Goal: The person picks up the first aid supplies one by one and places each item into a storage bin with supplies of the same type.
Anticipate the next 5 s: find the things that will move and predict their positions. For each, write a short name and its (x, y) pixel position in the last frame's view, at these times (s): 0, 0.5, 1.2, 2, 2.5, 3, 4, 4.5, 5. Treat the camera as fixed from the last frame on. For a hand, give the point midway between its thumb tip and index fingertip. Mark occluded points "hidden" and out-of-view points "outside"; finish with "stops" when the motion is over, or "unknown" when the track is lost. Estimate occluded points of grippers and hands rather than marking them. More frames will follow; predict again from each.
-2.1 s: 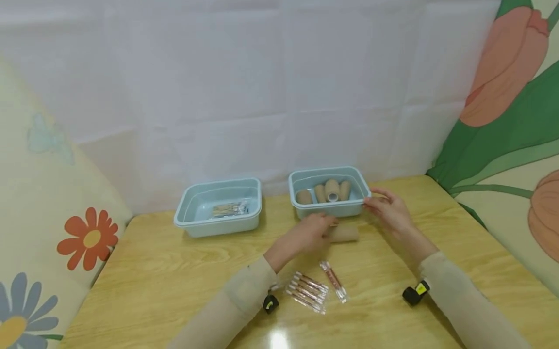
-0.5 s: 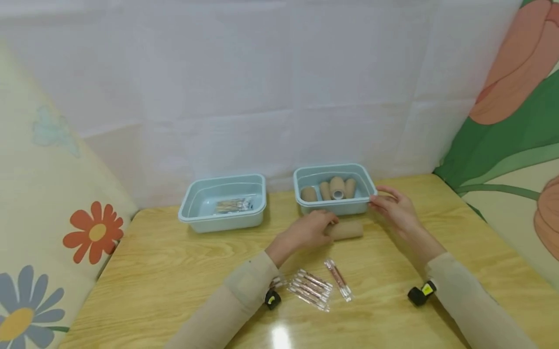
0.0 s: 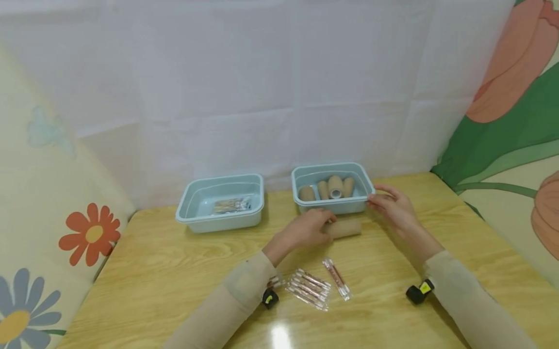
tan bandage roll: (345, 229) (344, 228) (343, 227) (347, 223) (350, 223) (352, 214) (345, 198) (335, 191) (322, 184)
left hand: (315, 228) (314, 227) (314, 226) (317, 222) (322, 221) (324, 213) (319, 199) (311, 194) (300, 187)

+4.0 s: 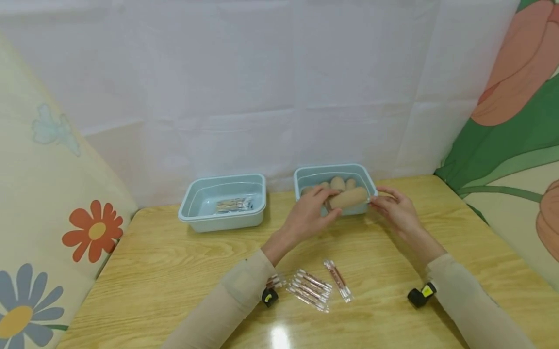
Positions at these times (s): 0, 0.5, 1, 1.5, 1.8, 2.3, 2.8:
tan bandage roll: (348, 199) (338, 192) (325, 185) (316, 187) (316, 189) stops
left hand: (322, 200) (313, 195) (302, 187) (299, 186) (300, 186) (307, 189) (306, 188)

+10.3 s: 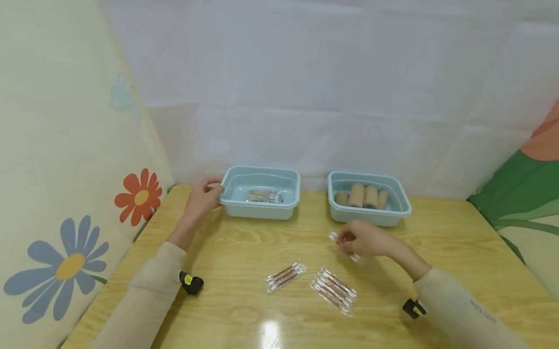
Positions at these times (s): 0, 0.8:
narrow iodine swab packet: (345, 247) (321, 209)
right hand: (321, 246) (297, 213)

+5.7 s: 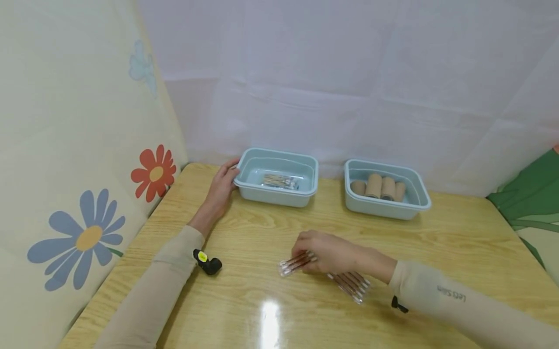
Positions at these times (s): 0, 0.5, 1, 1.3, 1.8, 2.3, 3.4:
medium iodine swab packet: (298, 262) (298, 260) (297, 258) (296, 258) (295, 251) (293, 230) (289, 163)
right hand: (280, 263) (280, 260) (281, 257) (281, 256) (280, 249) (278, 228) (274, 164)

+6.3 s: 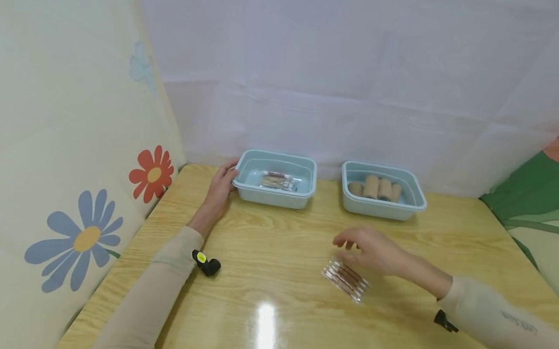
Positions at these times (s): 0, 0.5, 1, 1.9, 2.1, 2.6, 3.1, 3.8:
wide iodine swab packet: (345, 279) (345, 279) (345, 279) (346, 280) (346, 280) (347, 279) (344, 271) (337, 245)
right hand: (317, 248) (329, 268) (331, 273) (329, 272) (328, 269) (326, 269) (326, 262) (316, 237)

